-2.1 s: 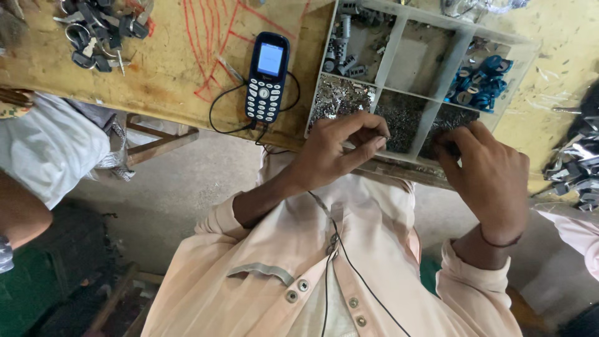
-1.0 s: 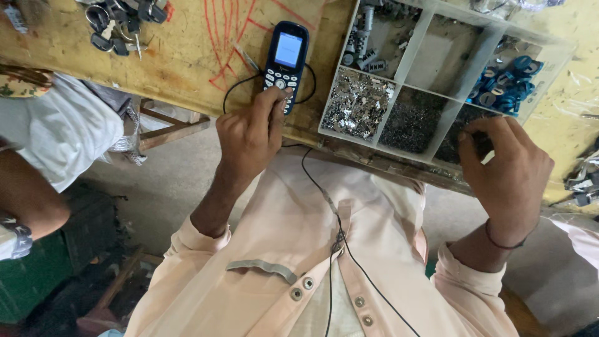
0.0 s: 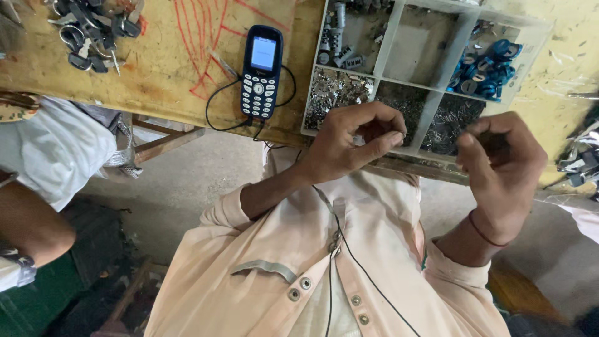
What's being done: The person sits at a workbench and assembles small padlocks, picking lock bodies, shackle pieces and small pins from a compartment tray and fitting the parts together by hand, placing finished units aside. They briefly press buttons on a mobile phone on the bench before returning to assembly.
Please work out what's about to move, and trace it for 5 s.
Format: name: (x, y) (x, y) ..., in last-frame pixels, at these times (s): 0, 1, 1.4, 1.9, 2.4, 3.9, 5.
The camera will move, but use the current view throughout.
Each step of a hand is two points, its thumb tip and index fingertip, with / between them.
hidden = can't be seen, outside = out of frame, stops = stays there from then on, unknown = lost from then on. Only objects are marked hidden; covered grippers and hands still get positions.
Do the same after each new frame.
grey metal lock cylinder: (397, 137) (415, 146) (402, 160) (432, 154) (432, 141) (430, 135) (434, 134)
left hand: (397, 140)/(399, 129) (404, 144)/(409, 137) (397, 161)/(402, 149) (260, 112)/(270, 91) (253, 117)/(273, 88) (249, 110)/(261, 85) (264, 118)/(249, 112)
right hand: (462, 139)/(469, 139) (417, 144)/(428, 139) (408, 158)/(416, 155) (399, 143)/(412, 136) (403, 124)/(411, 119) (403, 116)/(409, 113) (406, 115)/(411, 112)

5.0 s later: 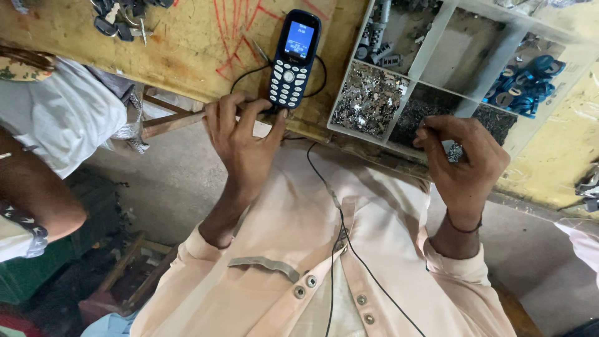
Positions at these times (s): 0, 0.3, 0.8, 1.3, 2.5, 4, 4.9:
left hand: (281, 115)/(267, 106) (278, 111)/(270, 104) (276, 109)/(269, 103) (274, 115)/(261, 95) (281, 111)/(293, 83) (292, 114)/(306, 92) (267, 104)/(279, 79)

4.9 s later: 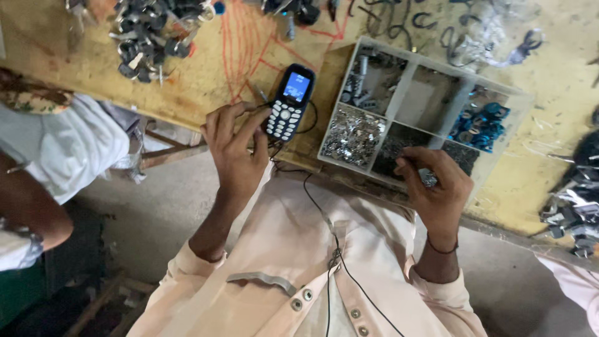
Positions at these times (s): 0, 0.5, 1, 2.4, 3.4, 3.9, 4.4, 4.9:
grey metal lock cylinder: (429, 177) (430, 173) (399, 183) hidden hidden hidden hidden hidden
left hand: (259, 133)/(270, 112) (268, 157)/(261, 137) (359, 183)/(363, 165) (266, 161)/(262, 146) (258, 151)/(254, 145) (264, 146)/(258, 141) (250, 149)/(240, 137) (249, 137)/(254, 125)
right hand: (402, 160)/(408, 151) (406, 155)/(413, 152) (402, 184)/(409, 178) (517, 154)/(516, 149) (308, 107)/(267, 86) (303, 101)/(273, 86) (307, 106)/(263, 65) (437, 190)/(444, 160)

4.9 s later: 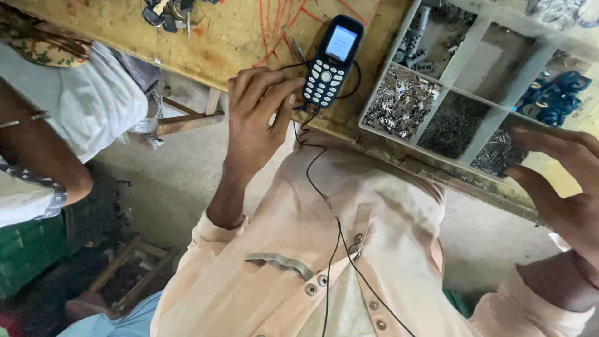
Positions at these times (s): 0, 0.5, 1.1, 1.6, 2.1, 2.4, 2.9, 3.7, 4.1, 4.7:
grey metal lock cylinder: hidden hidden hidden hidden hidden hidden hidden (467, 157) (460, 159) (440, 164)
left hand: (291, 97)/(299, 83) (297, 105)/(323, 78) (308, 98)/(329, 80) (308, 95)/(330, 77) (384, 144)/(411, 135) (439, 139)/(467, 130) (453, 120)/(472, 106) (459, 159)/(467, 150) (451, 160)/(457, 153) (435, 159)/(442, 158)
right hand: (504, 168)/(522, 133) (481, 172)/(488, 145) (497, 165)/(500, 156) outside/(595, 174) outside/(594, 201) (557, 160)/(580, 150) (564, 154)/(581, 141) (472, 164)/(474, 161) (460, 171)/(473, 162) (442, 175)/(452, 167)

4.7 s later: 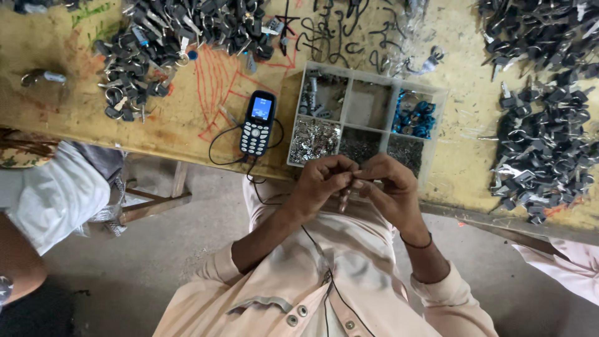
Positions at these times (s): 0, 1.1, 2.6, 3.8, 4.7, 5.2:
blue lock cap: hidden hidden hidden (375, 172) (365, 184) (362, 186)
pair of black-headed keys: hidden hidden hidden hidden (494, 172) (400, 184)
left hand: (350, 176)/(357, 175) (350, 173)/(349, 173) (360, 181)/(363, 167) (353, 191)/(365, 176) (359, 189)/(369, 173) (348, 191)/(363, 174)
right hand: (357, 185)/(359, 176) (371, 172)/(362, 156) (373, 186)/(376, 163) (363, 187)/(365, 171) (494, 166)/(485, 167) (390, 191)/(397, 165)

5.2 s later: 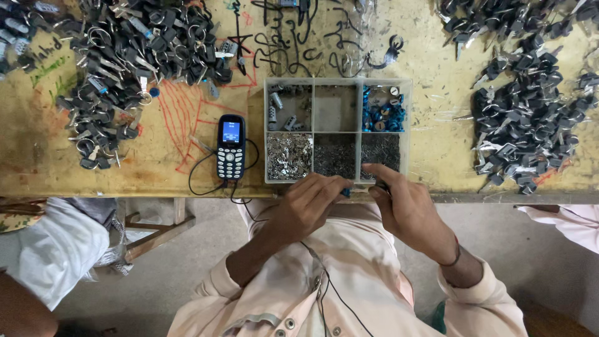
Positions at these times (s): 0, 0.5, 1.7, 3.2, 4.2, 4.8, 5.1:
grey metal lock cylinder: (341, 191) hidden (429, 128) stops
blue lock cap: (346, 192) hidden (431, 134) stops
pair of black-headed keys: (381, 185) (366, 194) (436, 150) stops
left hand: (333, 200)/(343, 181) (345, 210)/(344, 176) (299, 176)/(297, 171) (331, 185)/(335, 178) (336, 185)/(336, 179) (336, 182)/(341, 178) (333, 189)/(337, 184)
right hand: (375, 192)/(375, 166) (380, 191)/(375, 155) (339, 166)/(341, 159) (341, 181)/(339, 171) (373, 170)/(377, 163) (346, 187)/(351, 181) (347, 187)/(350, 184)

